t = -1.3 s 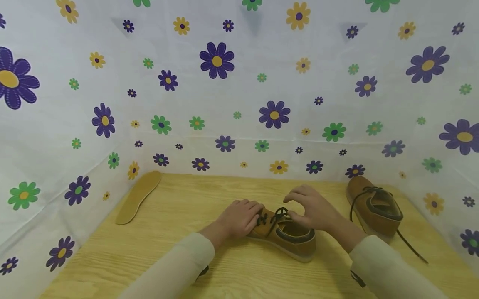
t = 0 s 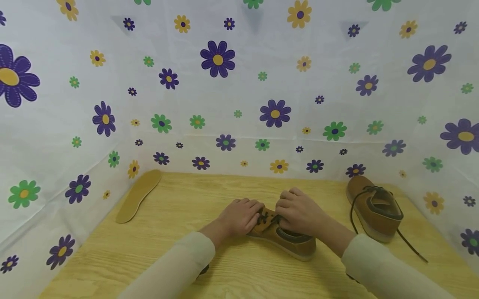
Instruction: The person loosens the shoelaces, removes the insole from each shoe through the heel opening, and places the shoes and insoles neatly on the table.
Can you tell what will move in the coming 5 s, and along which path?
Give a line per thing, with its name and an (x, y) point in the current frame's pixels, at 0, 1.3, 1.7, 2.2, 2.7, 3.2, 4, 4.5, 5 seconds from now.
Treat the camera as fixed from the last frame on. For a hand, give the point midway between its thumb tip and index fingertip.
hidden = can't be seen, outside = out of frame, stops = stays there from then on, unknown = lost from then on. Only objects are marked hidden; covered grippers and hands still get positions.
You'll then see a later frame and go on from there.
right hand: (270, 209) (271, 209) (277, 206) (270, 214) (272, 213) (275, 205) (290, 201) (291, 201) (296, 201)

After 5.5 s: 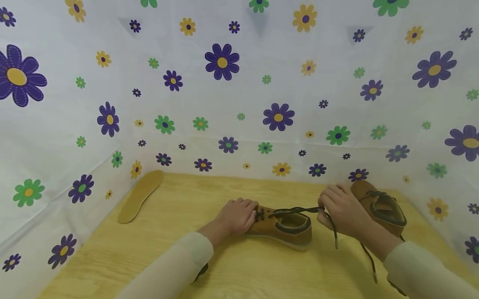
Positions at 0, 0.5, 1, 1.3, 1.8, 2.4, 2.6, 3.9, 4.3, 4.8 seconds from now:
right hand: (309, 203) (320, 207) (339, 210) (352, 227) (337, 270) (312, 233) (300, 209) (276, 217) stops

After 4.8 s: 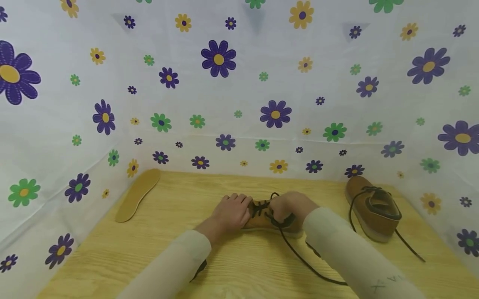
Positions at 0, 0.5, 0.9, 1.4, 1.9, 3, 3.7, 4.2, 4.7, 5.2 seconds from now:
right hand: (270, 214) (266, 218) (267, 219) (268, 206) (265, 203) (277, 202) (278, 206) (281, 203) (283, 201) (289, 200)

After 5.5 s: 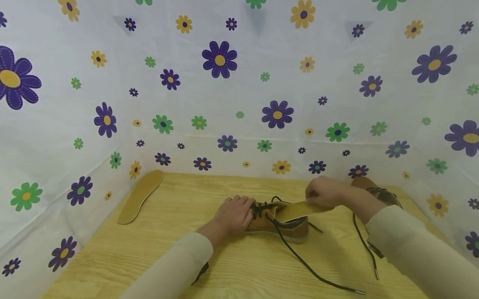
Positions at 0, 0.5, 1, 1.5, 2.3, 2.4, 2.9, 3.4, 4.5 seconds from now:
tan insole: (293, 211) (299, 209) (305, 206) (315, 202) (316, 183) (311, 184) (281, 179) (256, 185) (240, 193)
right hand: (296, 201) (300, 199) (305, 196) (316, 192) (329, 175) (323, 175) (290, 174) (264, 179) (276, 201)

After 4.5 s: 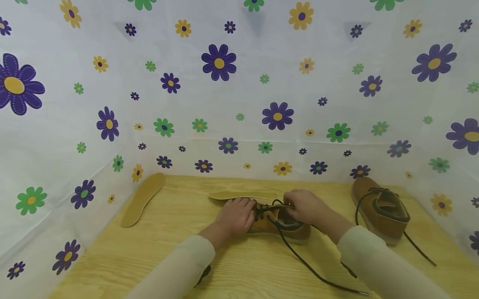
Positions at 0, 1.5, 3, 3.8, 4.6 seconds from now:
brown leather shoe with dark laces: (266, 222) (264, 221) (293, 207) (326, 174) (365, 173)
tan insole: (241, 195) (249, 198) (213, 203) (213, 205) (207, 197)
left hand: (247, 202) (223, 200) (194, 197) (221, 203) (212, 206)
right hand: (277, 204) (277, 206) (302, 186) (334, 162) (375, 162)

